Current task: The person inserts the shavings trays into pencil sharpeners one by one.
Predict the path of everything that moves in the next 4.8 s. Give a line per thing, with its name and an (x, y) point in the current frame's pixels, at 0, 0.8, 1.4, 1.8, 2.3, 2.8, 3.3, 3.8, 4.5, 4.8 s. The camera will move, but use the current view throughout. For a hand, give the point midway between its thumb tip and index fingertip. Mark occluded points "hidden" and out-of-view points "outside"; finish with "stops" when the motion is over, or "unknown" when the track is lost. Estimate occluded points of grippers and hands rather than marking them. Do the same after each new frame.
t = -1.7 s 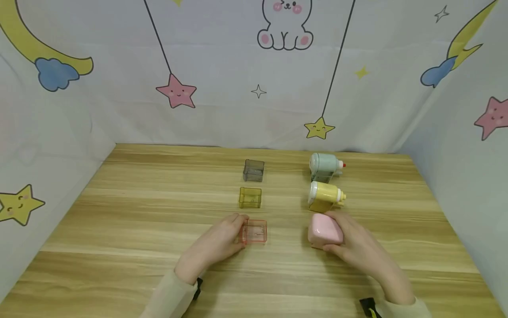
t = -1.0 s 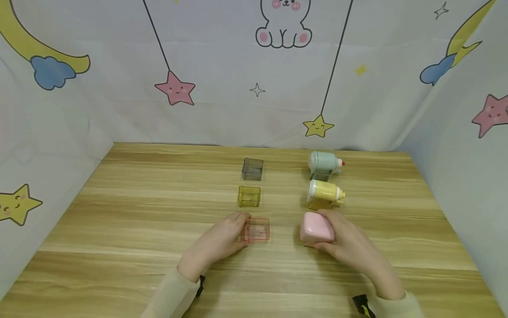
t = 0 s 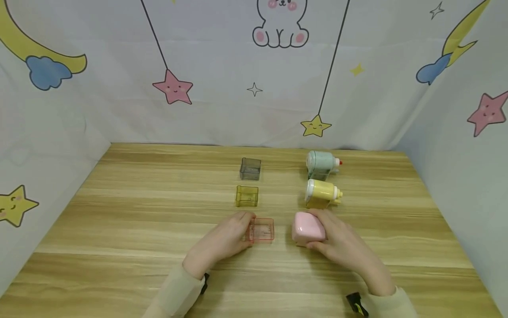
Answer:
pink pencil sharpener: (310, 229) (304, 229) (299, 229) (296, 228) (293, 228) (292, 228) stops
clear pink shavings tray: (262, 230) (267, 230) (270, 231) (272, 232) (273, 232) (273, 232) (273, 232) hidden hidden hidden
left hand: (250, 229) (255, 229) (259, 229) (261, 229) (265, 229) (268, 230) (270, 231) (274, 231) stops
right hand: (302, 226) (296, 226) (292, 226) (289, 226) (286, 227) stops

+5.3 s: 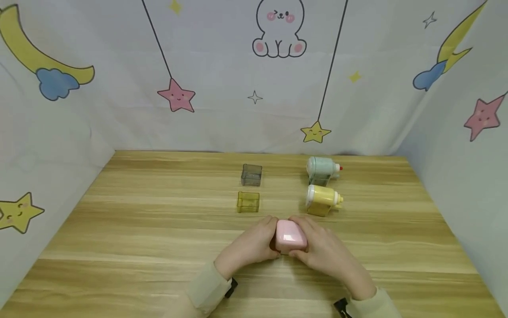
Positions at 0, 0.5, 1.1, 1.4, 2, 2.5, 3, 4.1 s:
yellow pencil sharpener: (322, 200) (322, 200) (322, 200) (322, 200) (322, 199) (321, 200) (321, 200) (312, 201)
clear yellow shavings tray: (248, 201) (248, 201) (248, 201) (248, 201) (247, 202) (248, 202) (249, 202) (263, 204)
left hand: (276, 240) (264, 228) (249, 205) (245, 202) (240, 200) (241, 200) (240, 202) (253, 204)
right hand: (284, 235) (287, 220) (313, 196) (312, 195) (312, 194) (312, 195) (312, 195) (303, 196)

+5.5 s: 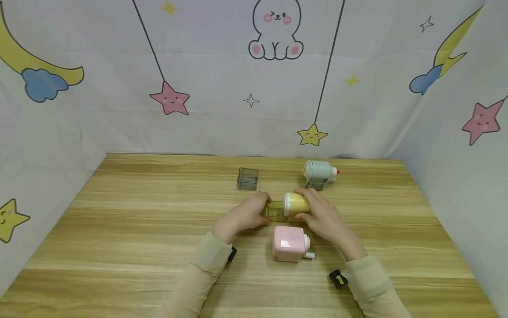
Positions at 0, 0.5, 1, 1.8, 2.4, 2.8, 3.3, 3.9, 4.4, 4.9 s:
left hand: (266, 211) (269, 212) (273, 210) (275, 212) (277, 213) (277, 213) stops

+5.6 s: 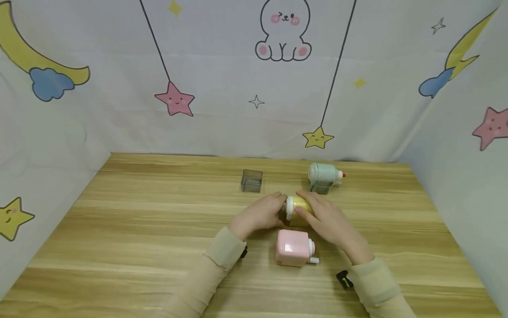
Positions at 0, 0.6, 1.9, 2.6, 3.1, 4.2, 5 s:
mint green pencil sharpener: (323, 178) (323, 178) (321, 178) (319, 178) (311, 178) (301, 180) (298, 179)
clear gray shavings tray: (252, 180) hidden (253, 182) (257, 182) (263, 182) (280, 184) (283, 185)
left hand: (282, 212) (265, 191) (247, 180) (250, 180) (255, 181) (272, 183) (276, 184)
right hand: (291, 199) (307, 185) (312, 174) (310, 174) (303, 174) (298, 174) (291, 174)

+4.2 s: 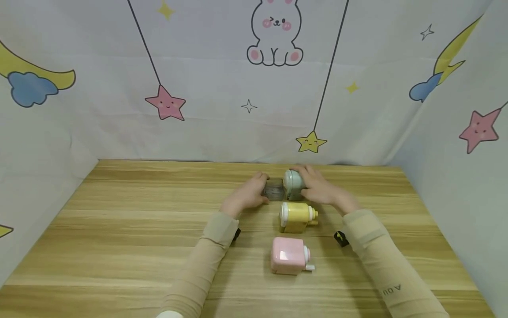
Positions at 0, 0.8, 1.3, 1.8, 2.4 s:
left hand: (265, 188) (269, 189) (271, 189) (278, 188) (281, 188)

